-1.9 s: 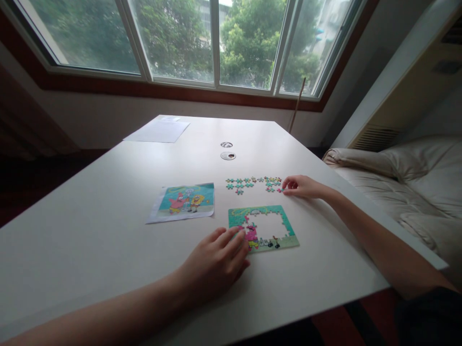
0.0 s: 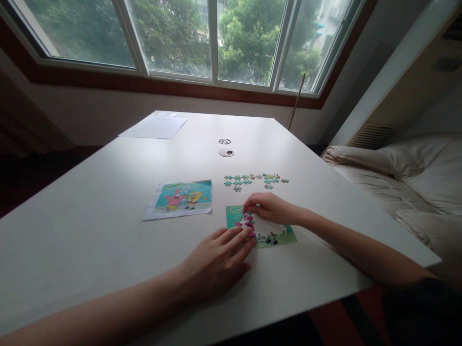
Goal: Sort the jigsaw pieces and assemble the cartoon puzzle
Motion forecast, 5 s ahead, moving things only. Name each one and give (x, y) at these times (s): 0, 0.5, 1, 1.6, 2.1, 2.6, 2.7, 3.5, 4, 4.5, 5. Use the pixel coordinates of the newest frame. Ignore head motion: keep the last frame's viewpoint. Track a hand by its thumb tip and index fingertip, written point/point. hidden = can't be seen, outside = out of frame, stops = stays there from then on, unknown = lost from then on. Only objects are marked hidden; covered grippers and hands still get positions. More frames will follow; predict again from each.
pink and teal jigsaw piece: (269, 185) (269, 185) (269, 185) (269, 185) (269, 185) (269, 185) (269, 185) (267, 189) (267, 189) (248, 215) (245, 217)
left hand: (248, 263)/(256, 243) (248, 263)/(256, 244) (245, 262)/(255, 246) (244, 263)/(253, 251) (246, 260)/(252, 246) (245, 264)/(255, 233) (245, 264)/(254, 233) unknown
right hand: (249, 209)/(244, 215) (245, 207)/(242, 212) (245, 210)/(240, 213) (239, 220)/(239, 220) (267, 187)/(266, 187) (280, 182)/(278, 181) (275, 185)/(273, 184) (267, 188)/(263, 188) (266, 193)/(268, 188) (248, 214)/(247, 211) (247, 214)/(247, 209)

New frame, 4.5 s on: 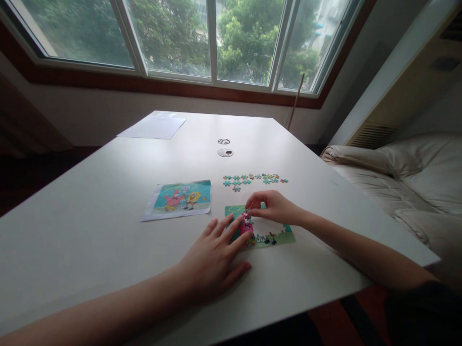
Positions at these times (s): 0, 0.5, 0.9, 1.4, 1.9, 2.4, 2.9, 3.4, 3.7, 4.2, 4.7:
pink and teal jigsaw piece: (236, 188) (236, 188) (236, 188) (236, 188) (236, 190) (244, 196) (254, 229) (254, 230) hidden hidden hidden
left hand: (246, 265)/(254, 234) (246, 265)/(254, 234) (247, 264)/(254, 234) (246, 262)/(249, 232) (245, 262)/(249, 232) (248, 262)/(251, 235) (244, 259)/(250, 244) (245, 259)/(251, 245) (249, 265)/(254, 247) stops
right hand: (248, 214)/(246, 211) (246, 214)/(246, 209) (258, 202)/(257, 199) (270, 202)/(269, 200) (241, 191)/(239, 188) (247, 200)/(250, 197) (258, 233)/(258, 230) (256, 233)/(257, 230) (278, 229)/(263, 208) (285, 242)/(266, 203) (288, 180)/(285, 175)

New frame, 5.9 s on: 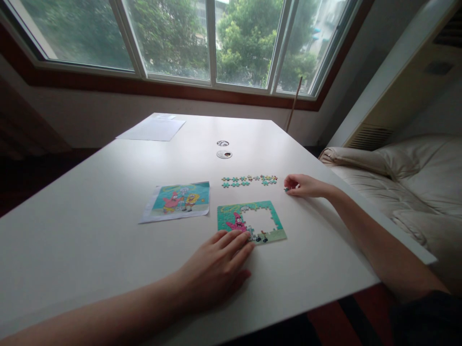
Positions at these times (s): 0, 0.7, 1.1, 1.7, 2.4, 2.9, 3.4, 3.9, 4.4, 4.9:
teal multicolored jigsaw piece: (287, 189) (247, 221) (246, 221) hidden hidden hidden hidden hidden hidden hidden
teal jigsaw piece: (273, 183) (273, 183) (273, 183) (274, 183) (274, 183) (275, 186) (275, 186) (276, 187) (275, 191) (275, 192)
left hand: (246, 270)/(255, 248) (248, 272)/(256, 248) (248, 271)/(256, 248) (245, 259)/(250, 235) (240, 246)/(244, 224) stops
right hand: (289, 193)/(285, 189) (247, 220)/(245, 216) (246, 221)/(245, 213) (276, 186)/(273, 185) (278, 185)/(275, 185) (279, 183)/(276, 182) (278, 179)/(275, 176) (277, 187)/(283, 191) (278, 193)/(277, 190) (279, 194)/(278, 192)

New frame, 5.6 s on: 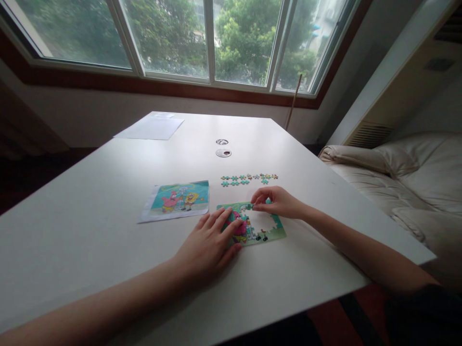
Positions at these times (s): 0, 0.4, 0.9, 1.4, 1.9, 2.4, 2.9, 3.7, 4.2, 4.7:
teal jigsaw piece: (250, 207) (256, 217) (258, 218) (259, 216) (257, 218) (254, 218) (251, 216) stops
right hand: (254, 210)/(252, 205) (262, 211)/(258, 212) (261, 224)/(261, 216) (268, 218)/(257, 216) (263, 225)/(256, 215) (257, 222)/(256, 214) (253, 218)/(254, 210) (253, 217)/(251, 210) (253, 217)/(250, 210) (254, 213)/(251, 211)

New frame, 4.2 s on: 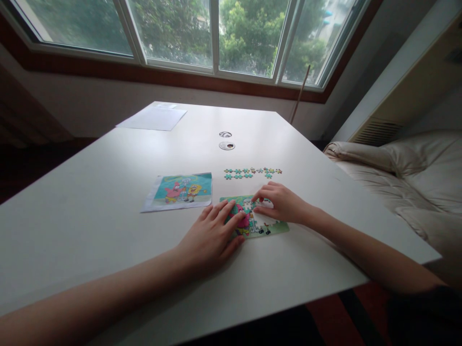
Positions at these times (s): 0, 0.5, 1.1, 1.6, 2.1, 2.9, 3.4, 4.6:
pale teal jigsaw piece: (259, 170) (259, 170) (259, 170) (259, 170) (257, 175) (263, 187) (248, 205) hidden
left hand: (241, 237)/(246, 215) (240, 236)/(245, 215) (241, 236)/(246, 215) (240, 237)/(246, 215) (240, 237)/(245, 215) (240, 236)/(245, 215) (242, 236)/(246, 214) (244, 243)/(252, 225)
right hand: (256, 210)/(253, 204) (257, 207)/(254, 205) (258, 203)/(256, 204) (260, 174)/(257, 170) (257, 179)/(253, 177) (265, 189)/(263, 186) (249, 206)/(248, 204) (286, 237)/(266, 199)

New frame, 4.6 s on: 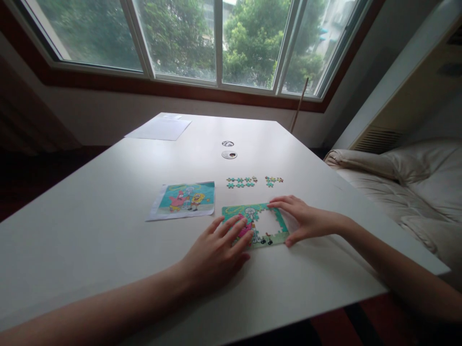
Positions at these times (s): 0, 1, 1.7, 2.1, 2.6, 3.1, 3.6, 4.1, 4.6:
teal and yellow jigsaw piece: (268, 178) (268, 178) (268, 178) (268, 178) (266, 177) (265, 176) (265, 174) (268, 210) (257, 223)
right hand: (289, 247)/(268, 207) (284, 241)/(267, 203) (276, 198)/(270, 191) (266, 179)/(263, 178) (264, 177)/(263, 174) (263, 180)/(261, 176) (263, 177)/(261, 174) (269, 207)/(264, 206) (257, 222)/(254, 222)

